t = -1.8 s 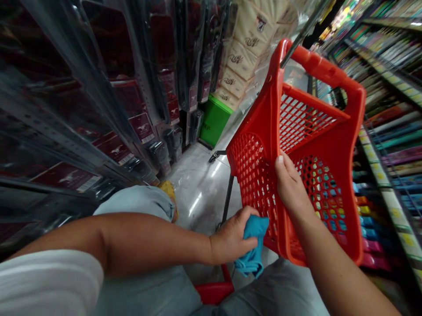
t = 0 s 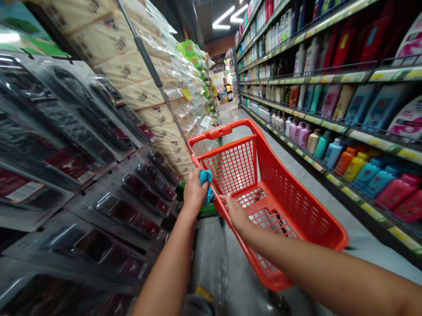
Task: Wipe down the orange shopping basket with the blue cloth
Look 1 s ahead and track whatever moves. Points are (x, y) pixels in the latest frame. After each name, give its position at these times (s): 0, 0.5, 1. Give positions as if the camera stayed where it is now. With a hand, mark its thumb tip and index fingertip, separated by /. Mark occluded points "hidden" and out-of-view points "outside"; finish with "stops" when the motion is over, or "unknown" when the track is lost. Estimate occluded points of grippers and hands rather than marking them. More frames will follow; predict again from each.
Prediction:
blue cloth: (207, 183) (263, 258) outside
left hand: (205, 181)/(204, 171) (260, 272)/(266, 253) outside/(294, 310)
right hand: (226, 190)/(213, 196) (247, 174)/(240, 171) (302, 195)/(285, 191)

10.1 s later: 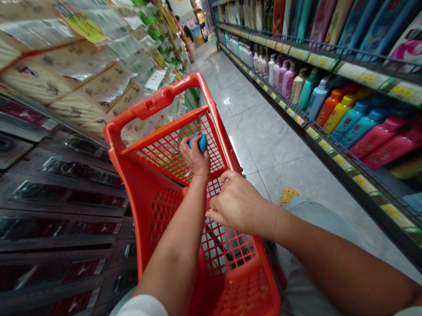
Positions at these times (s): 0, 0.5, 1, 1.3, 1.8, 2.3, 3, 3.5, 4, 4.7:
orange shopping basket cart: (191, 202) (190, 199) (191, 204) (191, 201) (189, 197) (189, 195) (190, 194) (191, 192) (188, 194) (189, 203)
blue cloth: (199, 143) (195, 148) (192, 174) (176, 170) (174, 164) (185, 139) (199, 151) (191, 145) (158, 162) (162, 170)
left hand: (207, 152)/(204, 142) (198, 153)/(194, 145) (190, 172)/(189, 163) (176, 170)/(166, 168) (176, 166)/(166, 161) (188, 144)/(180, 134) (219, 150)/(223, 145) (192, 148)/(198, 142) (158, 155)/(158, 149) (161, 161)/(160, 152)

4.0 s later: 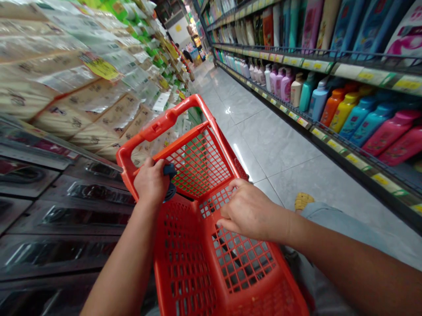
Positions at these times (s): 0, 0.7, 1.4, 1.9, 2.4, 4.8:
orange shopping basket cart: (199, 209) (201, 217) (203, 205) (209, 200) (207, 203) (188, 236)
blue cloth: (169, 178) (173, 185) (175, 152) (196, 139) (174, 148) hidden
left hand: (168, 171)/(168, 166) (171, 177)/(170, 169) (173, 143)/(177, 135) (192, 135)/(196, 127) (179, 150)/(176, 140) unknown
right hand: (218, 223)/(230, 221) (219, 225)/(233, 223) (221, 230)/(232, 223) (225, 217)/(234, 212) (222, 219)/(232, 213) (239, 203)/(239, 173)

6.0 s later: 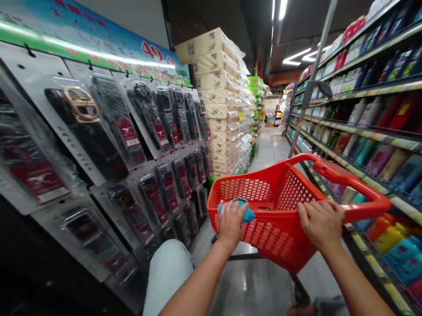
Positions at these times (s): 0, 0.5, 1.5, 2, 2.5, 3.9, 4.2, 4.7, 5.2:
orange shopping basket cart: (274, 211) (271, 208) (266, 205) (264, 204) (263, 202) (270, 197) (274, 199) (279, 208) (283, 212)
blue cloth: (241, 211) (242, 202) (232, 218) (243, 218) (248, 229) (266, 224) (256, 245) (247, 228) (234, 197)
left hand: (238, 217)/(246, 205) (236, 215)/(240, 201) (222, 204)/(219, 202) (235, 210)/(231, 207) (243, 220)/(238, 217) (265, 234)/(265, 222) (252, 246)/(251, 233) (244, 230)/(245, 216) (238, 203)/(233, 192)
right hand: (299, 204)/(304, 213) (281, 201)/(284, 210) (274, 201)/(278, 209) (273, 202)/(278, 210) (274, 202)/(278, 209) (301, 201)/(307, 218) (288, 203)/(292, 219) (308, 211)/(298, 207) (288, 224)/(277, 214)

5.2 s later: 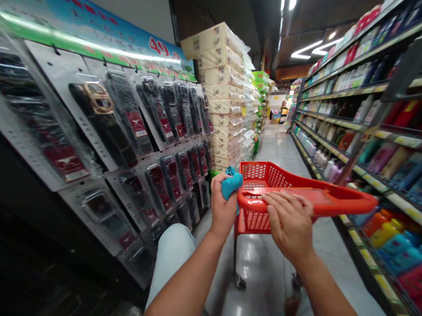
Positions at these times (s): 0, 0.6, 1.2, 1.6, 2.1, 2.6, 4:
orange shopping basket cart: (274, 197) (278, 203) (272, 212) (272, 217) (274, 214) (265, 210) (277, 206)
blue cloth: (231, 184) (239, 198) (218, 190) (223, 196) (230, 202) (238, 213) (233, 209)
left hand: (235, 190)/(231, 180) (233, 202)/(240, 195) (218, 199)/(222, 187) (223, 208)/(229, 196) (226, 214)/(235, 202) (227, 220)/(240, 207) (222, 214)/(236, 204)
right hand: (277, 207)/(269, 199) (310, 199)/(304, 189) (287, 223)/(280, 216) (288, 234)/(277, 223) (276, 243)/(267, 222) (296, 213)/(285, 210) (253, 205)/(247, 195)

